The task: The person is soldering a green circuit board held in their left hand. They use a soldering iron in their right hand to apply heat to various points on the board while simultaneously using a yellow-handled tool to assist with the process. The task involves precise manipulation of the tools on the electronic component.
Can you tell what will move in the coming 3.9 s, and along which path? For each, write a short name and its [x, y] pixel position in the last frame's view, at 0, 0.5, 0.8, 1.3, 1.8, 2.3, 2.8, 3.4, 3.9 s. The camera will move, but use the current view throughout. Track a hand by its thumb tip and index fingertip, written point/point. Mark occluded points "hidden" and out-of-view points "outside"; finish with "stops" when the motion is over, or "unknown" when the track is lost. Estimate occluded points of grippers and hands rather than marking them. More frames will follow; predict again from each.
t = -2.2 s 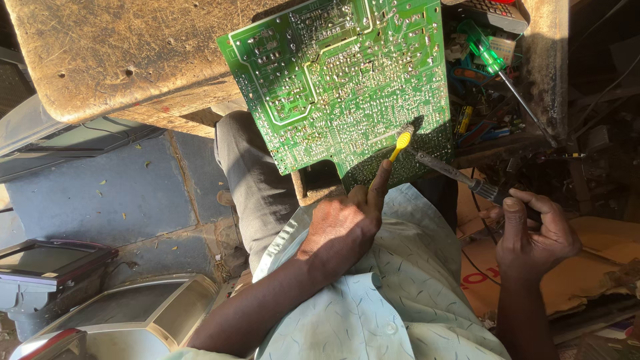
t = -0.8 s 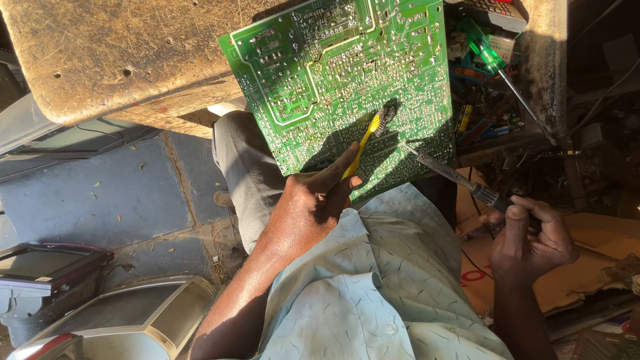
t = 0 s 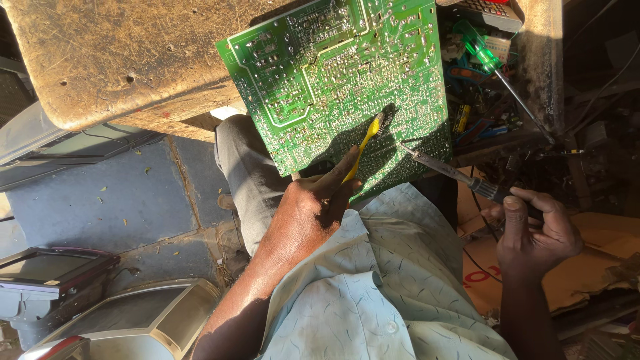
yellow toothbrush: [363, 146] [376, 152] [376, 151] [383, 147] [388, 150] [392, 204] [357, 145] [362, 147] [396, 216]
soldering iron: [467, 180] [470, 173] [473, 171] [471, 174] [476, 172] [504, 172] [467, 184] [467, 180] [518, 175]
left hand: [355, 192]/[357, 143] [363, 196]/[367, 149] [365, 194]/[367, 150] [369, 192]/[371, 146] [360, 206]/[379, 152] [369, 220]/[390, 200] [346, 190]/[351, 141] [349, 194]/[355, 147] [380, 241]/[400, 208]
right hand: [511, 195]/[511, 195] [510, 186]/[509, 187] [509, 181]/[511, 182] [511, 185]/[510, 187] [532, 193]/[526, 191] [552, 198]/[540, 196] [512, 200]/[508, 199] [512, 196]/[507, 195] [558, 203]/[544, 200]

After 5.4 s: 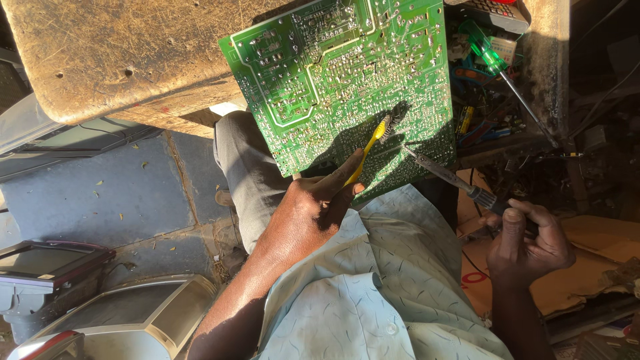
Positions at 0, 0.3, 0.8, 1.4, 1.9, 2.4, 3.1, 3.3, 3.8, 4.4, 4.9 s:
yellow toothbrush: [367, 150] [381, 152] [403, 161] [363, 149] [366, 150] [365, 152] [375, 156] [380, 151] [393, 159] [407, 206] [367, 150]
soldering iron: [468, 189] [469, 189] [514, 182] [469, 191] [470, 189] [469, 191] [471, 185] [471, 185] [479, 183] [497, 190] [467, 190]
left hand: [355, 195]/[363, 145] [365, 197]/[371, 150] [372, 209]/[386, 169] [351, 192]/[358, 145] [354, 194]/[360, 148] [352, 192]/[360, 147] [362, 200]/[368, 153] [366, 197]/[369, 149] [360, 209]/[383, 165] [384, 239]/[404, 210] [359, 192]/[363, 144]
right hand: [512, 206]/[509, 205] [511, 204]/[508, 204] [563, 204]/[548, 204] [515, 207]/[509, 205] [515, 207]/[510, 204] [513, 202]/[509, 201] [507, 200]/[513, 200] [507, 198]/[512, 198] [531, 202]/[527, 201] [541, 209]/[530, 208] [510, 207]/[506, 206]

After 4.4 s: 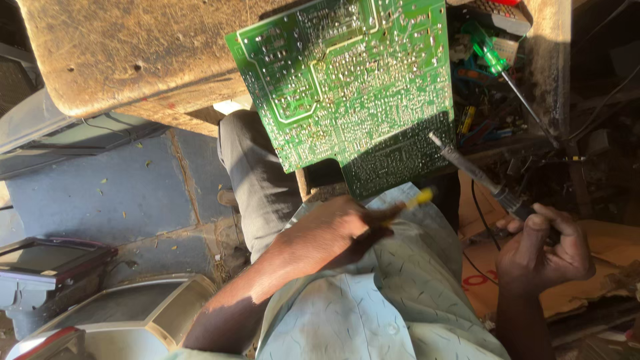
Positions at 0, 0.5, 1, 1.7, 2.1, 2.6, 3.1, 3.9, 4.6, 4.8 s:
yellow toothbrush: [405, 205] [365, 149] [374, 154] [397, 151] [357, 147] [360, 152] [378, 153] [351, 140] [357, 151] [357, 151]
soldering iron: [495, 189] [466, 189] [468, 188] [518, 185] [473, 191] [468, 191] [467, 191] [475, 189] [466, 192] [467, 190]
left hand: [382, 237]/[402, 208] [357, 191]/[361, 142] [360, 198]/[364, 151] [362, 199]/[382, 160] [346, 192]/[350, 145] [348, 194]/[355, 149] [361, 197]/[367, 149] [336, 189]/[340, 142] [346, 194]/[352, 147] [344, 192]/[350, 145]
right hand: [539, 208]/[528, 207] [509, 206]/[504, 205] [505, 197]/[505, 199] [561, 214]/[549, 215] [517, 209]/[508, 208] [510, 208]/[505, 205] [509, 203]/[505, 203] [516, 208]/[510, 208] [506, 208]/[503, 206] [509, 204]/[504, 204]

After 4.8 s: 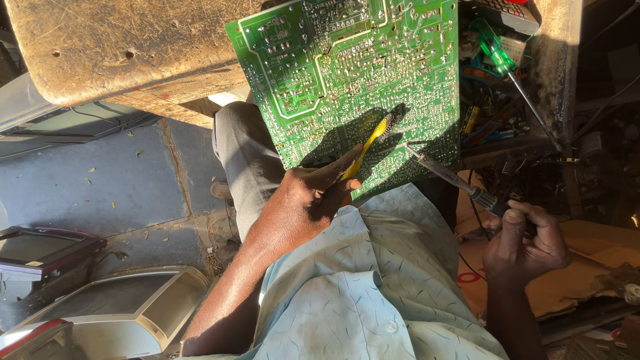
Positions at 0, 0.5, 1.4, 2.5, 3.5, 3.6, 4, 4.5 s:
yellow toothbrush: [366, 147] [368, 149] [395, 152] [367, 141] [370, 147] [372, 150] [389, 154] [393, 164]
soldering iron: [471, 191] [473, 190] [473, 185] [479, 193] [470, 189] [471, 188] [470, 188] [569, 188]
left hand: [350, 189]/[359, 141] [358, 191]/[365, 141] [360, 206]/[387, 154] [352, 187]/[359, 137] [356, 188]/[366, 142] [361, 192]/[369, 145] [353, 206]/[377, 157] [355, 217]/[386, 167]
right hand: [514, 207]/[507, 206] [512, 206]/[512, 206] [506, 196]/[512, 194] [522, 206]/[515, 207] [507, 201]/[509, 202] [508, 199]/[509, 200] [504, 197]/[507, 197] [591, 217]/[574, 215]

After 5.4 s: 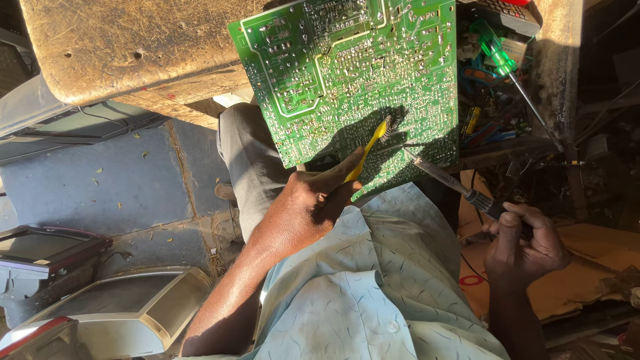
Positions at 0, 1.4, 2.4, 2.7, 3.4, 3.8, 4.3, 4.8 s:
yellow toothbrush: [367, 149] [393, 156] [373, 153] [366, 152] [395, 162] [389, 150] [366, 156] [366, 157]
soldering iron: [469, 194] [470, 189] [477, 192] [469, 194] [476, 189] [509, 190] [468, 195] [469, 197]
left hand: [352, 190]/[363, 144] [353, 207]/[383, 159] [359, 192]/[371, 147] [354, 191]/[363, 150] [360, 216]/[382, 166] [360, 202]/[377, 153] [352, 196]/[363, 152] [354, 195]/[365, 154]
right hand: [509, 212]/[503, 210] [508, 197]/[508, 198] [520, 211]/[511, 212] [509, 210]/[504, 210] [526, 206]/[514, 207] [550, 213]/[537, 214] [511, 213]/[503, 212] [507, 206]/[501, 206]

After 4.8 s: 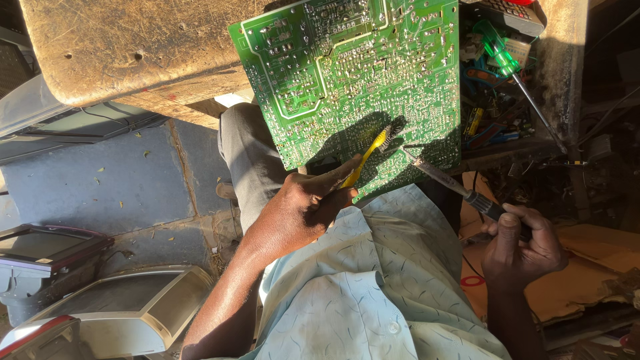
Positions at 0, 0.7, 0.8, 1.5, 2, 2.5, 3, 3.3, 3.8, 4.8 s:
yellow toothbrush: [365, 157] [369, 158] [370, 159] [406, 196] [391, 193] [366, 151] [372, 157] [393, 156] [395, 171] [367, 150]
soldering iron: [469, 196] [470, 192] [470, 192] [546, 189] [487, 195] [468, 195] [469, 193] [470, 193] [542, 185] [468, 195]
left hand: [353, 195]/[364, 154] [357, 200]/[365, 157] [355, 204]/[364, 155] [351, 227]/[395, 198] [383, 224]/[403, 190] [354, 195]/[361, 149] [362, 203]/[368, 151] [356, 207]/[382, 159] [373, 209]/[386, 168] [354, 191]/[364, 145]
right hand: [507, 205]/[502, 205] [510, 200]/[507, 202] [510, 201]/[508, 202] [580, 216]/[563, 212] [533, 215]/[519, 214] [510, 212]/[502, 211] [508, 202]/[503, 203] [508, 202]/[504, 202] [579, 215]/[562, 213] [510, 205]/[502, 206]

